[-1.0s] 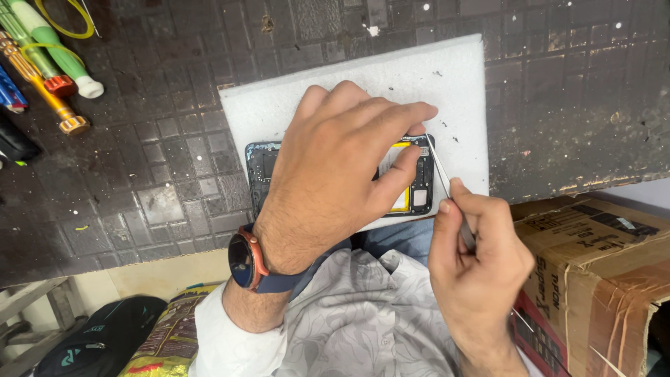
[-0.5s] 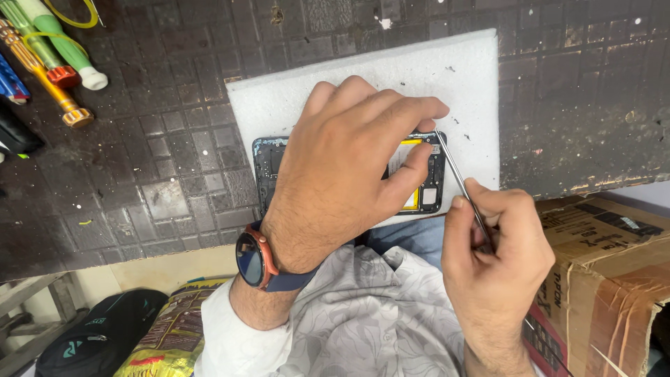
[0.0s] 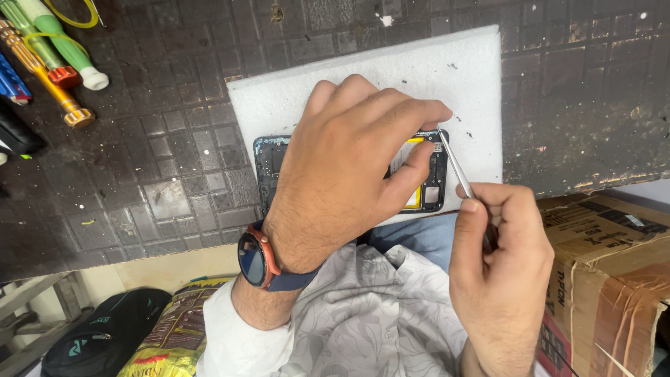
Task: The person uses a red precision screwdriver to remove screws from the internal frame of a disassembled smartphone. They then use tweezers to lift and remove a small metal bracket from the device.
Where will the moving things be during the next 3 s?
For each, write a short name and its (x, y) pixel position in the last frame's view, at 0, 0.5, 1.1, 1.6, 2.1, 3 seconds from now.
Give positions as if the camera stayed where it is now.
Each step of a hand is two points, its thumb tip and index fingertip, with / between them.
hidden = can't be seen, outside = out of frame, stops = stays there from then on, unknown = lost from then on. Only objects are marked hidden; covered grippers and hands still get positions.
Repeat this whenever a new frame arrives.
left hand: (429, 148)/(441, 114) (425, 153)/(442, 122) (425, 153)/(440, 124) (422, 155)/(436, 126) stops
right hand: (469, 200)/(474, 195) (468, 208)/(470, 191) (456, 212)/(468, 197) (464, 207)/(466, 199) (484, 212)/(477, 202) (466, 204)/(474, 200)

